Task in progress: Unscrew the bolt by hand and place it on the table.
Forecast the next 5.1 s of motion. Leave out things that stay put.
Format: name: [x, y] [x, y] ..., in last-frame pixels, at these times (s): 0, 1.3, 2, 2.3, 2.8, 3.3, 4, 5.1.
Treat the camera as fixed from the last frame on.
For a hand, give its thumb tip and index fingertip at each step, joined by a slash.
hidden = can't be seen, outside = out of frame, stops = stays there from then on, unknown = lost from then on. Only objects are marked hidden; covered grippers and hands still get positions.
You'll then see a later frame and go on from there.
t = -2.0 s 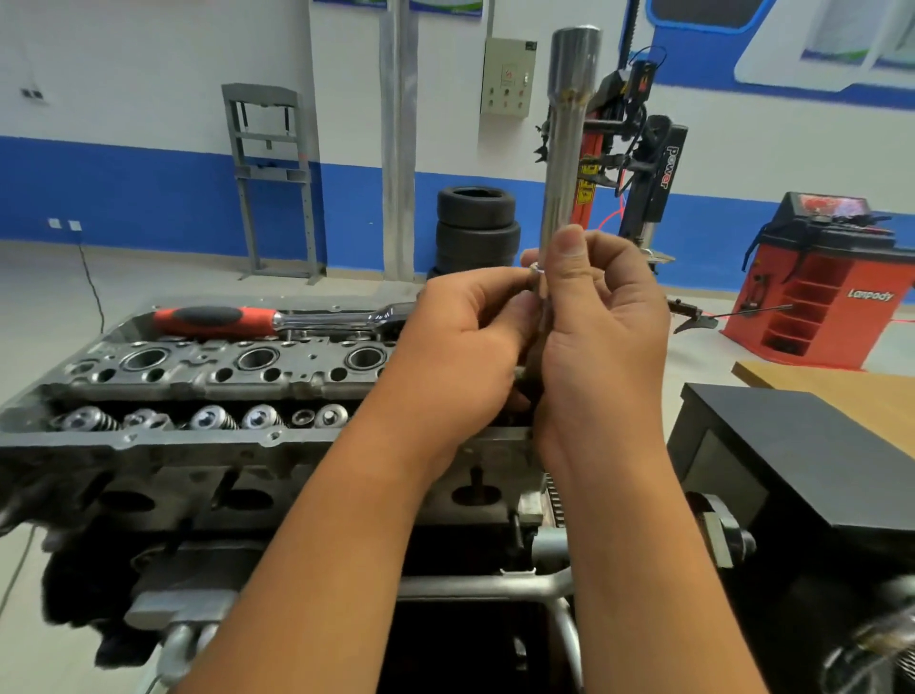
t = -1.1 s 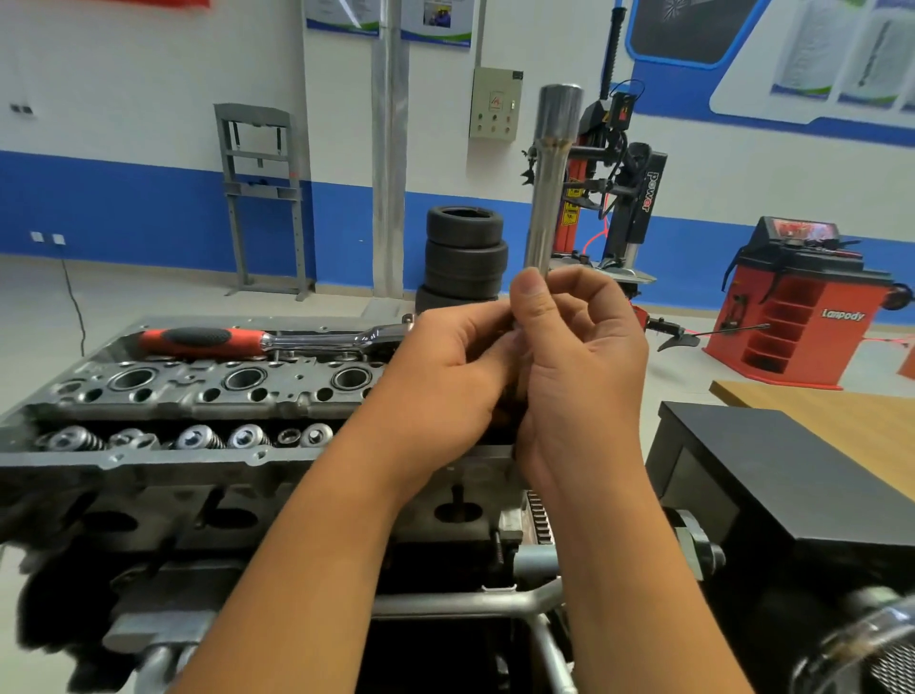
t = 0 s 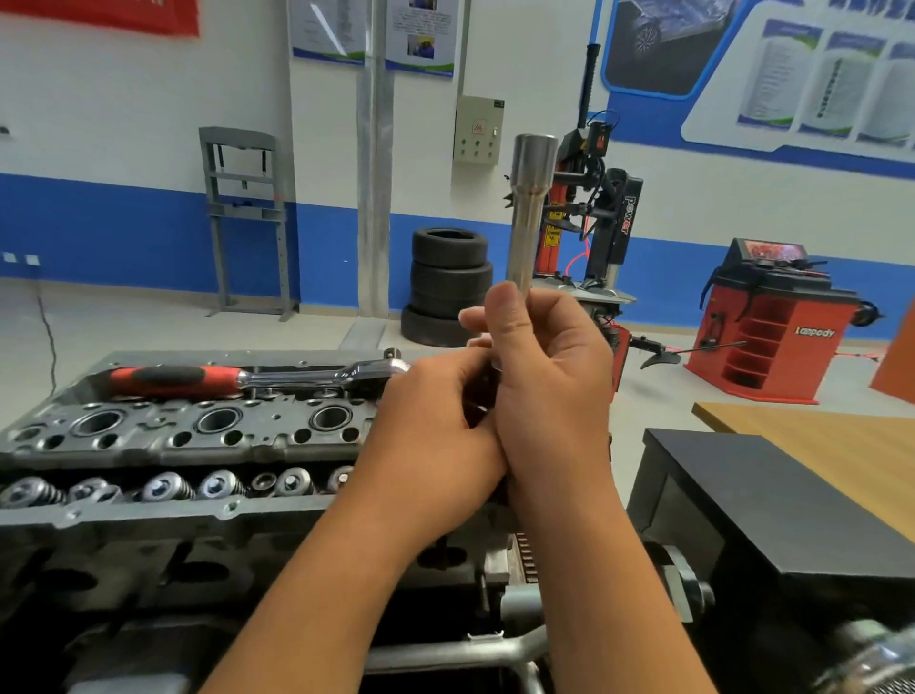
left hand: [512, 405]/[539, 372] [519, 360]/[551, 341] [515, 364]/[533, 343] [515, 357]/[549, 347] [513, 357]/[544, 345] [507, 354]/[538, 349] [516, 356]/[560, 345] [515, 386]/[522, 353]
right hand: [498, 282]/[482, 311] [514, 298]/[509, 325] [527, 292]/[491, 321] [538, 292]/[497, 327] [535, 298]/[488, 324] [524, 301]/[489, 326] [528, 293]/[495, 321] [508, 296]/[504, 325]

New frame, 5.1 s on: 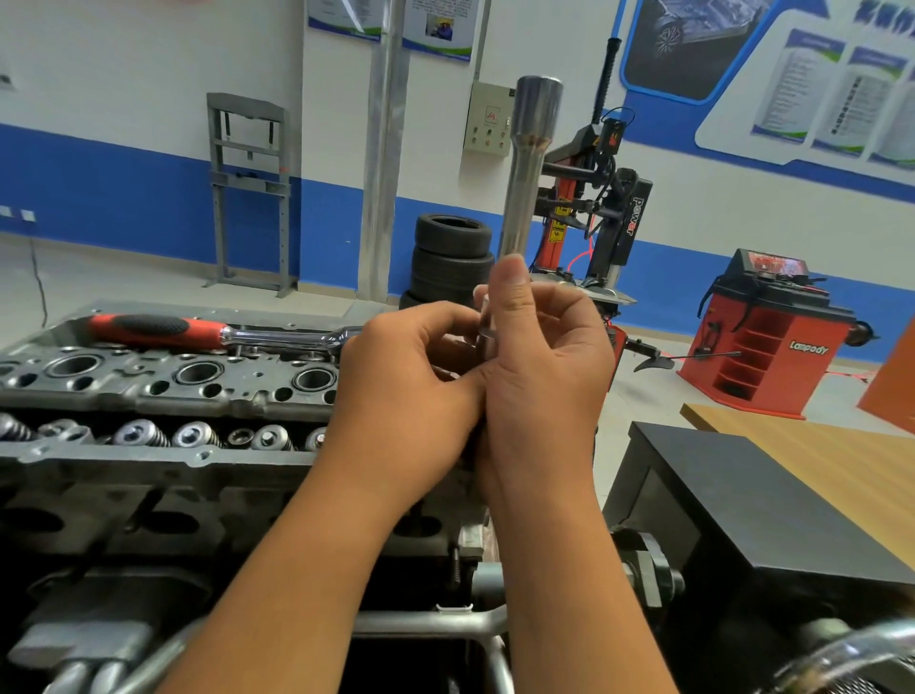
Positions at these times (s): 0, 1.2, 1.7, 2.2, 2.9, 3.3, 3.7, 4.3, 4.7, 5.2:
left hand: [504, 358]/[514, 324] [505, 338]/[533, 318] [504, 343]/[515, 323] [507, 341]/[530, 319] [505, 333]/[498, 326] [500, 333]/[510, 324] [497, 325]/[520, 323] [500, 330]/[533, 317] [503, 341]/[532, 323] [505, 371]/[540, 324]
right hand: [503, 260]/[497, 294] [501, 260]/[493, 281] [502, 257]/[499, 287] [524, 261]/[499, 291] [505, 259]/[492, 290] [515, 258]/[498, 289] [515, 254]/[495, 288] [520, 255]/[494, 289] [513, 263]/[489, 287] [527, 266]/[481, 296]

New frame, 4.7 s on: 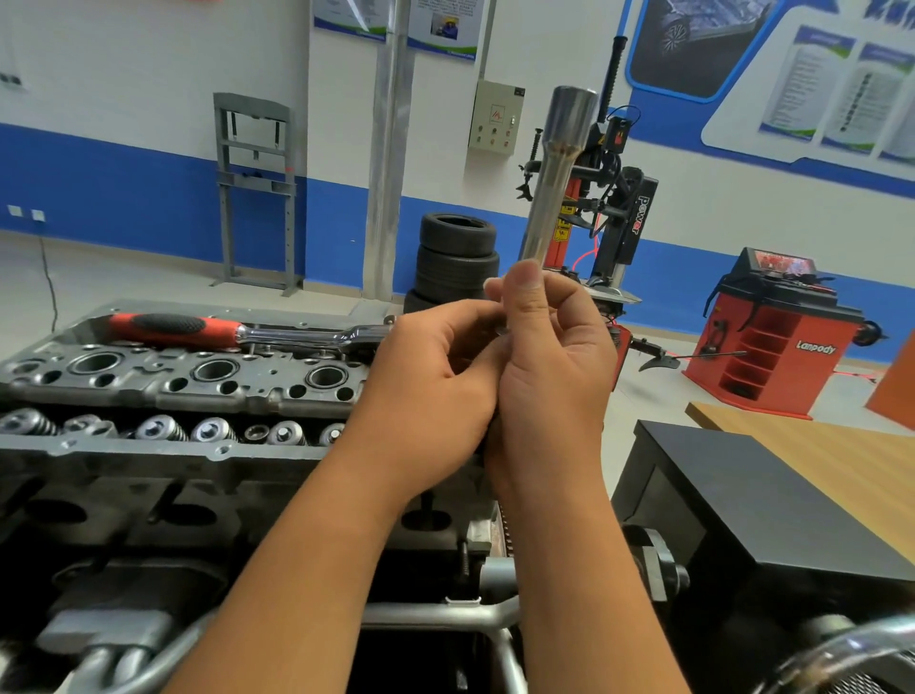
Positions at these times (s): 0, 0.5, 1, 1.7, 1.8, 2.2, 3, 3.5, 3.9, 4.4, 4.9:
chrome socket extension with bit: [532, 256] [526, 256] [524, 256] [518, 257] [513, 257] [525, 258] [504, 258] [511, 258] [536, 265] [521, 264] [546, 266]
left hand: [511, 339]/[540, 322] [514, 369]/[548, 323] [506, 367]/[535, 332] [502, 371]/[537, 342] [503, 368]/[533, 346] [511, 365]/[541, 344] [488, 326]/[519, 328] [505, 341]/[531, 331] [509, 347]/[523, 346] [500, 332]/[521, 305] [515, 344]/[542, 307]
right hand: [522, 264]/[498, 287] [536, 267]/[490, 295] [525, 267]/[485, 290] [512, 267]/[486, 291] [520, 266]/[476, 292] [526, 266]/[483, 293] [521, 266]/[461, 294] [522, 259]/[472, 285] [499, 267]/[486, 282] [520, 279]/[502, 285] [516, 271]/[534, 271]

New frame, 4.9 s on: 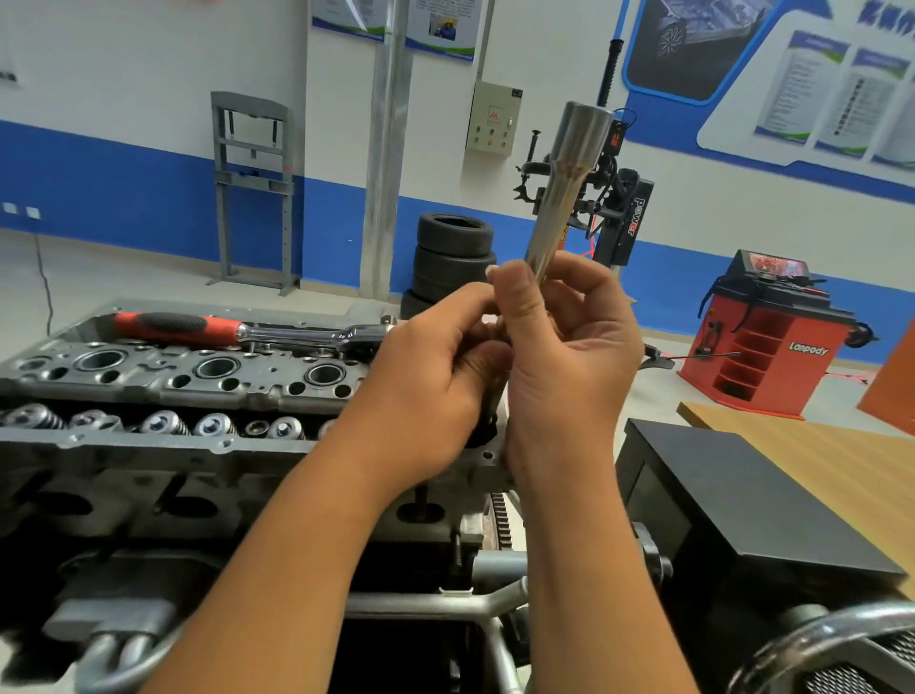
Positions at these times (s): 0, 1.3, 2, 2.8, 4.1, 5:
left hand: [506, 342]/[532, 308] [506, 350]/[538, 324] [505, 351]/[540, 330] [510, 355]/[531, 312] stops
right hand: [506, 273]/[524, 274] [508, 262]/[490, 286] [534, 263]/[487, 286] [529, 266]/[499, 287] [526, 265]/[486, 286] [529, 267]/[494, 284]

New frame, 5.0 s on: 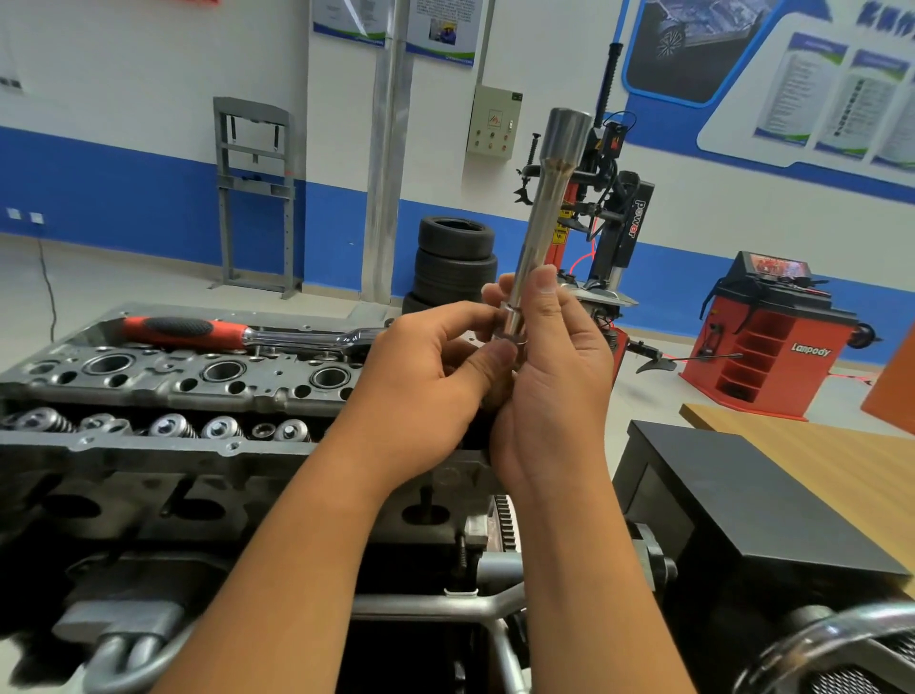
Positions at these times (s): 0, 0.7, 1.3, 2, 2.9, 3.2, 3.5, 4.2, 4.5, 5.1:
left hand: [512, 341]/[536, 317] [523, 342]/[546, 312] [514, 339]/[546, 310] [517, 370]/[547, 315] [510, 370]/[532, 324] [505, 365]/[535, 319] [513, 367]/[545, 314] [510, 372]/[526, 324] [506, 365]/[532, 314] [509, 365]/[533, 323]
right hand: [533, 271]/[498, 288] [528, 272]/[502, 296] [540, 274]/[493, 296] [523, 275]/[500, 298] [507, 278]/[497, 298] [526, 272]/[495, 293] [534, 272]/[493, 296] [502, 280]/[511, 295] [520, 272]/[489, 291] [518, 272]/[493, 292]

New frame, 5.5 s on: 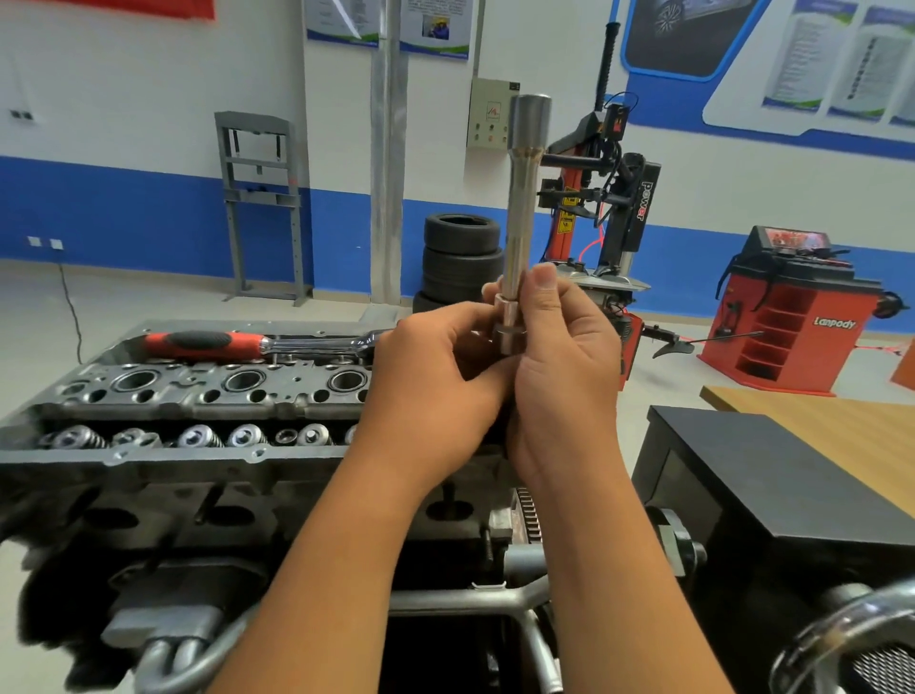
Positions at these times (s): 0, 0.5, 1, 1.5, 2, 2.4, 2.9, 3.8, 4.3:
chrome socket extension with bit: [515, 259] [531, 260] [534, 259] [533, 258] [540, 258] [540, 257] [532, 258] stops
left hand: [523, 357]/[538, 315] [518, 372]/[551, 332] [522, 353]/[549, 323] [524, 334]/[549, 313] [527, 340]/[553, 319] [529, 339]/[547, 311] [521, 332]/[550, 319] [521, 330]/[545, 308] [518, 330]/[543, 314]
right hand: [534, 258]/[494, 293] [541, 266]/[495, 289] [543, 264]/[501, 285] [528, 265]/[499, 288] [536, 263]/[506, 288] [537, 263]/[509, 287] [532, 263]/[500, 288] [540, 265]/[504, 287] [521, 273]/[500, 290]

